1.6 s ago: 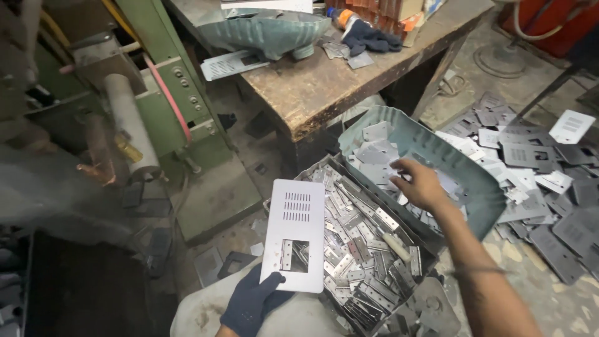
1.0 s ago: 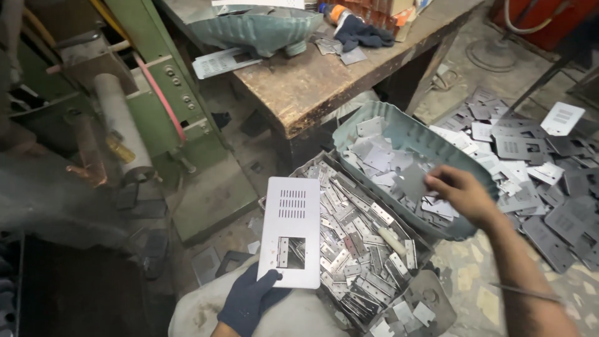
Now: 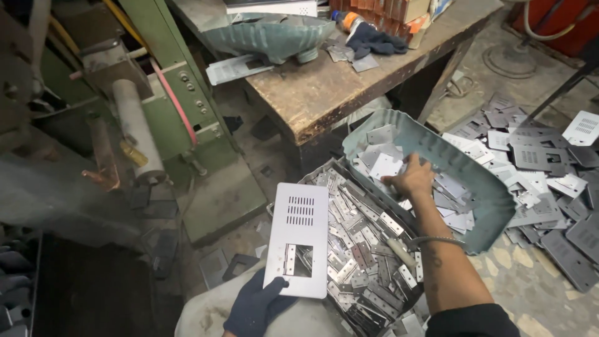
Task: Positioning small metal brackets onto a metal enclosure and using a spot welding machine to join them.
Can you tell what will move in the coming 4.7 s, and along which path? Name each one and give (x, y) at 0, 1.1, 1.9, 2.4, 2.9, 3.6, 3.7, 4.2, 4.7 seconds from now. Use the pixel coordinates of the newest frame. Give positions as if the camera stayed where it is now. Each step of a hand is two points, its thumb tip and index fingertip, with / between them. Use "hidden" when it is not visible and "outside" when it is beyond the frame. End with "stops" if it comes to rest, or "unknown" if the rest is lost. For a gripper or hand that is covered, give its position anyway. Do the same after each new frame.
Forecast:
vented metal panel with hinge: (299, 239) (224, 242) (204, 259) stops
small notched metal plate: (386, 168) (251, 256) (222, 276) (222, 277) (221, 279) (220, 278) (221, 277) (223, 276) (220, 281)
left hand: (279, 281)/(283, 266) (225, 302)/(224, 275) (190, 326)/(193, 297) (191, 325)/(192, 294) (190, 326)/(192, 294) (190, 326)/(192, 296) (190, 325)/(192, 294) stops
right hand: (384, 177)/(410, 161) (257, 249)/(264, 235) (235, 257)/(240, 240) (235, 257)/(241, 239) (234, 259)/(240, 241) (234, 257)/(241, 237) (234, 257)/(241, 237) (237, 257)/(244, 237) (230, 262)/(240, 240)

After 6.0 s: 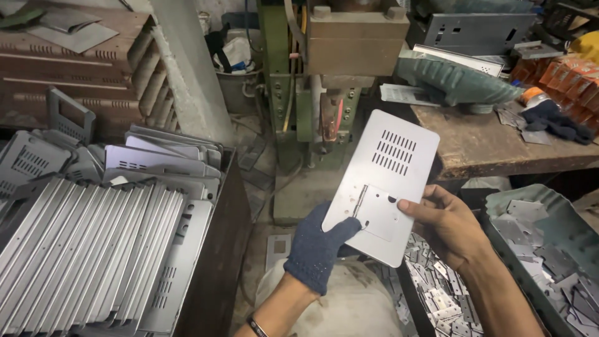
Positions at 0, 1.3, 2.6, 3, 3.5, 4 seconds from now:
vented metal panel with hinge: (383, 184) (341, 126) (344, 123) (345, 127) (341, 127) (346, 120)
small notched metal plate: (380, 213) (346, 136) (348, 131) (349, 131) (347, 130) (351, 124)
left hand: (354, 223)/(356, 209) (326, 145)/(324, 137) (324, 145)/(323, 135) (327, 139)/(324, 130) (316, 145)/(317, 137) (320, 141)/(321, 131)
right hand: (405, 204)/(412, 193) (366, 125)/(375, 124) (369, 116)/(377, 110) (371, 114)/(380, 112) (368, 116)/(372, 111) (369, 110)/(379, 111)

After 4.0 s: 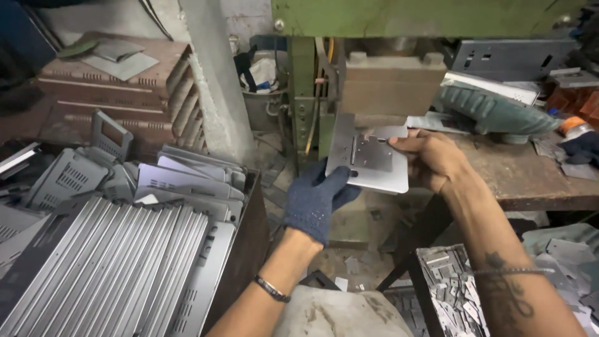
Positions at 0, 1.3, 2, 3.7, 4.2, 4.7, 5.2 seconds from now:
vented metal panel with hinge: (370, 150) (377, 158) (413, 206) hidden hidden hidden hidden
small notched metal plate: (374, 154) (377, 172) (401, 240) hidden hidden hidden hidden
vented metal panel with square cutout: hidden hidden hidden (41, 268) (45, 253) (183, 211) (336, 227)
left hand: (343, 171)/(345, 161) (343, 192)/(344, 176) (364, 247)/(361, 226) (70, 255)/(57, 253) (67, 249)/(63, 236) (219, 235)/(229, 196) (336, 294)/(339, 276)
right hand: (393, 140)/(402, 141) (403, 159)/(406, 148) (429, 232)/(436, 213) unknown

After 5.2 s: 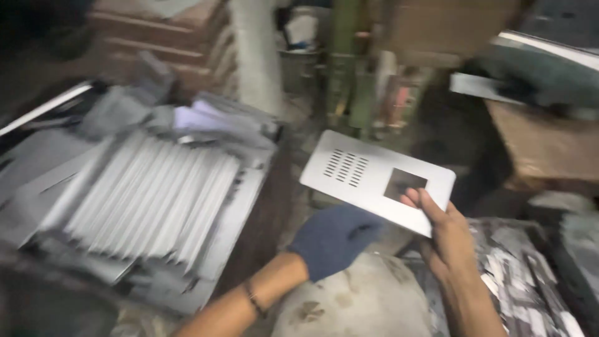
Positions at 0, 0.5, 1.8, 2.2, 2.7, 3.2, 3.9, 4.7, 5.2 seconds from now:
vented metal panel with square cutout: (376, 182) (371, 192) (374, 197) (376, 195) (378, 196) (371, 186) (371, 183) (369, 180) (364, 162)
small metal hinge: hidden hidden (431, 207) (404, 214) (399, 218) (401, 210) (401, 206) (398, 201) (396, 180)
left hand: (372, 239)/(376, 223) (365, 211)/(372, 202) (369, 222)/(374, 209) (370, 223)/(376, 211) (368, 217)/(377, 207) (360, 208)/(370, 194) (360, 204)/(370, 189) (357, 203)/(367, 186) (353, 185)/(361, 170)
right hand: (424, 197)/(418, 191) (452, 215)/(447, 215) (441, 218)/(429, 209) (418, 230)/(408, 222) (412, 231)/(416, 222) (425, 232)/(419, 222) (429, 228)/(424, 220) (430, 222)/(424, 215) (431, 197)/(425, 187)

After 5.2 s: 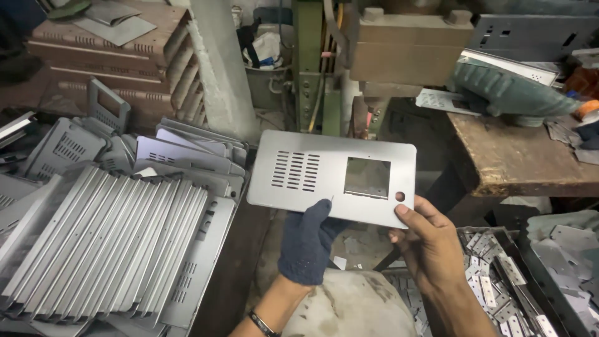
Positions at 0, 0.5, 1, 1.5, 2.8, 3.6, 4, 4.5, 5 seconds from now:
vented metal panel with square cutout: (332, 178) (329, 173) (330, 165) (331, 131) (336, 116) (344, 117) (344, 118) (346, 97) (345, 100)
small metal hinge: (366, 194) (363, 187) (366, 178) (367, 139) hidden (386, 121) (387, 123) (390, 102) (389, 104)
left hand: (324, 203)/(330, 186) (323, 200)/(328, 182) (325, 190)/(327, 172) (327, 146)/(331, 141) (303, 124)/(303, 117) (310, 123)/(308, 115) (310, 125)/(307, 117) (309, 104)/(306, 95) (311, 107)/(312, 99)
right hand: (401, 207)/(395, 197) (400, 197)/(392, 187) (404, 186)/(397, 178) (404, 143)/(400, 141) (406, 125)/(403, 127) (415, 128)/(412, 129) (415, 129)/(412, 129) (422, 107)/(422, 110) (421, 108)/(423, 109)

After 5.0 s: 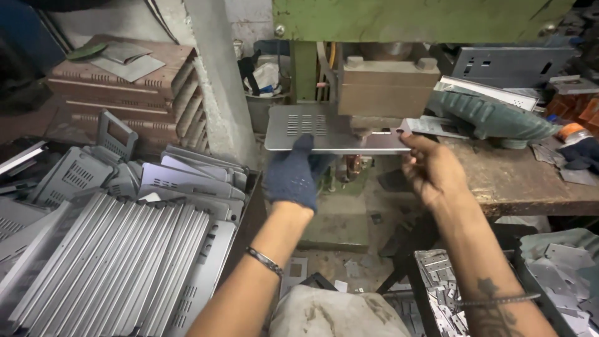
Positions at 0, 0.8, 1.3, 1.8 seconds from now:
vented metal panel with square cutout: (338, 130) (315, 145) stops
small metal hinge: (378, 134) (346, 148) stops
left hand: (307, 137)/(307, 129) (283, 157)/(279, 147) (285, 156)/(282, 151) (282, 159)/(284, 151)
right hand: (407, 137)/(410, 138) (379, 150)/(377, 150) (375, 155)/(371, 151) (407, 162)/(392, 171)

